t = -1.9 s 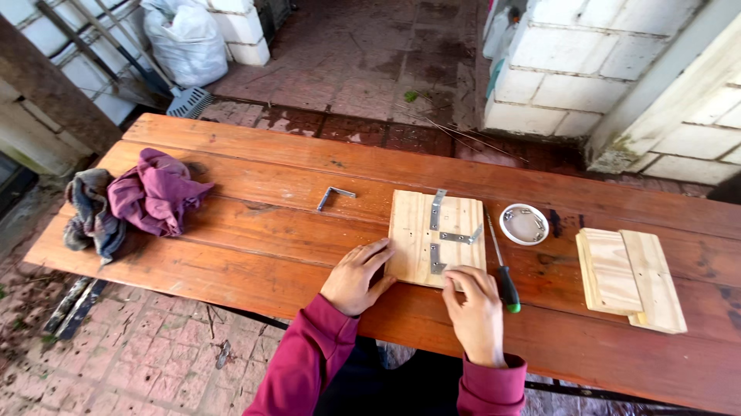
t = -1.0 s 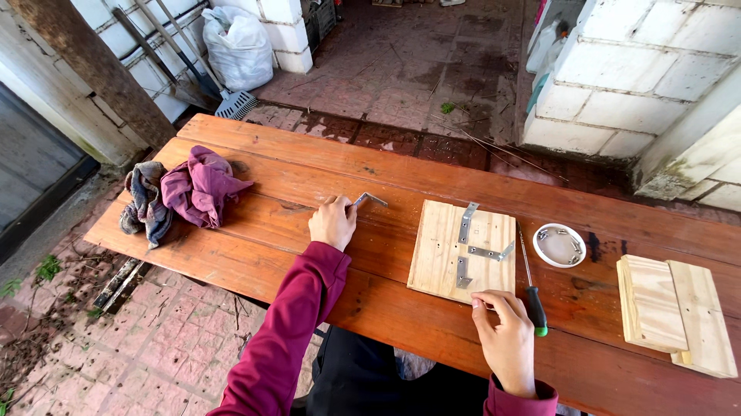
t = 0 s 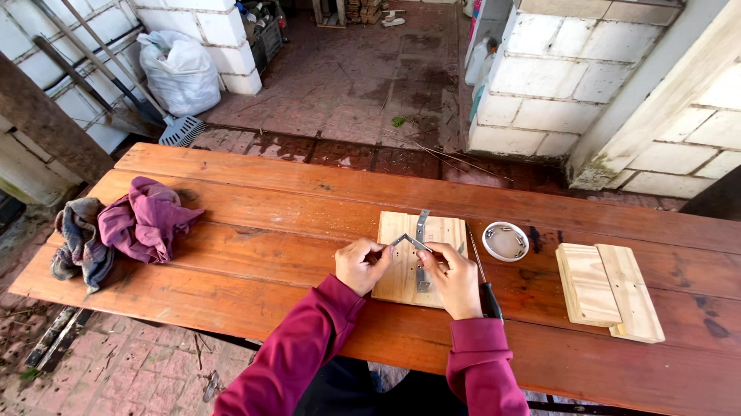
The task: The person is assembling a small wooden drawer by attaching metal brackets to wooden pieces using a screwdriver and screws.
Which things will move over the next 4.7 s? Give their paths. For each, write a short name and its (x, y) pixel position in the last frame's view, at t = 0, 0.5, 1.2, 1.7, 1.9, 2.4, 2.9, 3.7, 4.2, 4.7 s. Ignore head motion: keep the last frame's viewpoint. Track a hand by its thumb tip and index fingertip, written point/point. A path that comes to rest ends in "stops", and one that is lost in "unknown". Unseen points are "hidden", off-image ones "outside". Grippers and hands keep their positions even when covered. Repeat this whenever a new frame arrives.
metal L-shaped bracket: (405, 237) (404, 251) (399, 245) (403, 246) (404, 251) stops
left hand: (390, 246)/(383, 247) (404, 257)/(407, 247) (392, 248)/(392, 237) (397, 244)/(396, 231) (399, 249)/(399, 236) (395, 249)/(396, 239) (393, 249)/(397, 239) (392, 251)/(397, 230) (395, 251)/(398, 237) (394, 252)/(396, 237)
right hand: (424, 253)/(424, 246) (425, 252)/(421, 250) (431, 252)/(431, 245) (507, 225)/(506, 225) (500, 228)/(503, 226) (493, 235)/(501, 228) (496, 237)/(499, 234) (501, 240)/(502, 228) (500, 240)/(499, 233) (515, 225)/(516, 216)

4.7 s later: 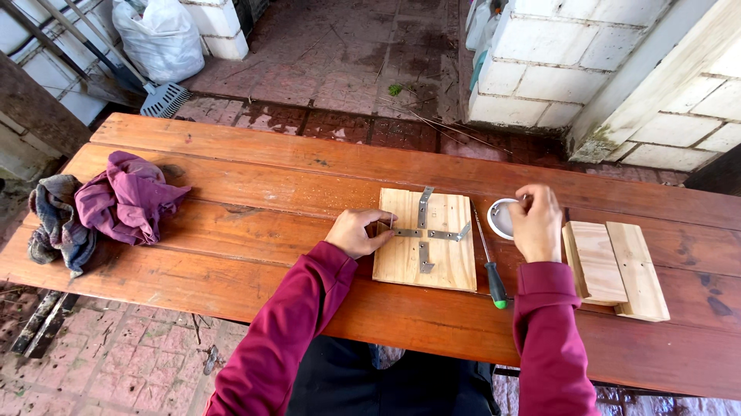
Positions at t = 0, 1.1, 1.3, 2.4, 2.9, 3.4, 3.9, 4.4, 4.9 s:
right hand: (521, 204)/(522, 195) (404, 224)/(398, 219) (402, 228)/(398, 224) stops

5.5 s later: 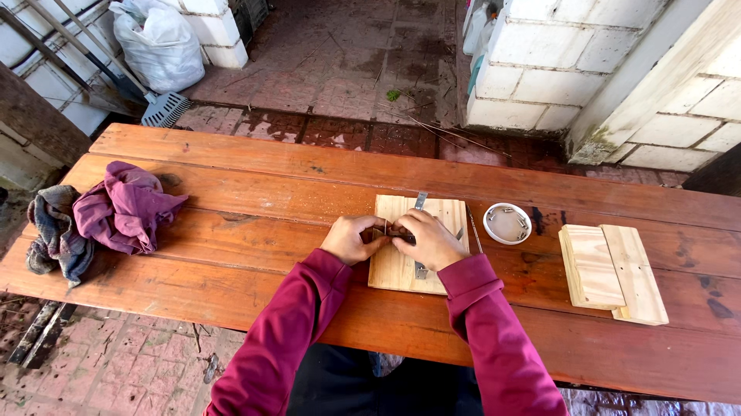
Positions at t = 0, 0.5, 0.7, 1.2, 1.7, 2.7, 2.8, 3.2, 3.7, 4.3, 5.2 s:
screwdriver with black and green handle: (478, 245) (478, 245) (478, 245) (478, 245) (548, 237) (420, 194) (417, 196) (406, 200) (413, 196) (400, 193) (407, 197)
right hand: (396, 241)/(397, 231) (403, 231)/(398, 228) (397, 241)/(396, 234) (480, 239)/(477, 230) (550, 225)/(565, 224) (444, 176)/(437, 144) (437, 178)/(432, 145) (406, 200)/(411, 164) (417, 190)/(403, 170) (392, 195)/(386, 182) (384, 203)/(384, 194)

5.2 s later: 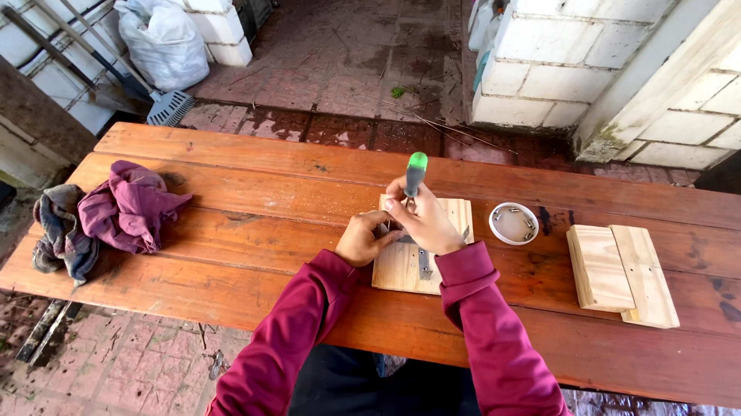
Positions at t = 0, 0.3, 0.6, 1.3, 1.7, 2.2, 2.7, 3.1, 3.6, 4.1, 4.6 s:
right hand: (387, 201)/(387, 192) (414, 185)/(395, 166) (393, 198)/(404, 180) (405, 190)/(410, 171) (416, 184)/(401, 167) (407, 191)/(406, 169) (403, 194)/(414, 176) (402, 194)/(402, 176) (402, 192)/(405, 175) (401, 194)/(412, 169) (396, 199)/(407, 178)

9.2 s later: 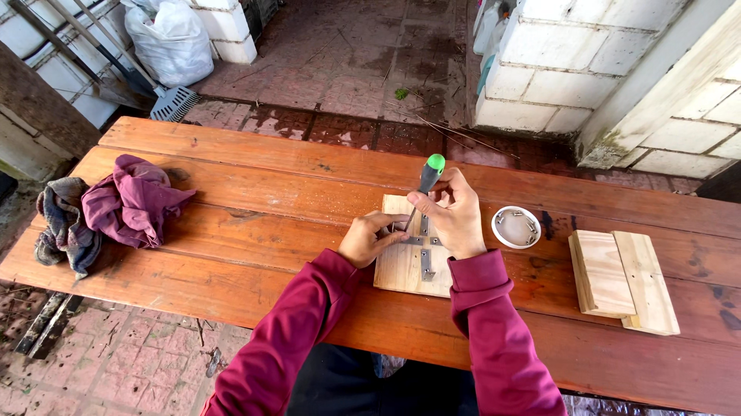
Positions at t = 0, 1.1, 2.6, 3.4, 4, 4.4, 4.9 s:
screwdriver with black and green handle: (420, 198) (421, 197) (410, 199) (423, 192) (522, 221) (504, 266) (485, 273)
left hand: (406, 236)/(408, 217) (406, 236)/(409, 219) (403, 235)/(407, 218) (405, 237)/(409, 218) (396, 243)/(397, 218) (396, 241)/(397, 225) (396, 239)/(396, 227)
right hand: (408, 196)/(425, 182) (411, 194)/(430, 181) (398, 200)/(412, 188) (415, 187)/(424, 172) (538, 211)/(518, 190) (496, 268)/(513, 249) (494, 265)/(495, 252)

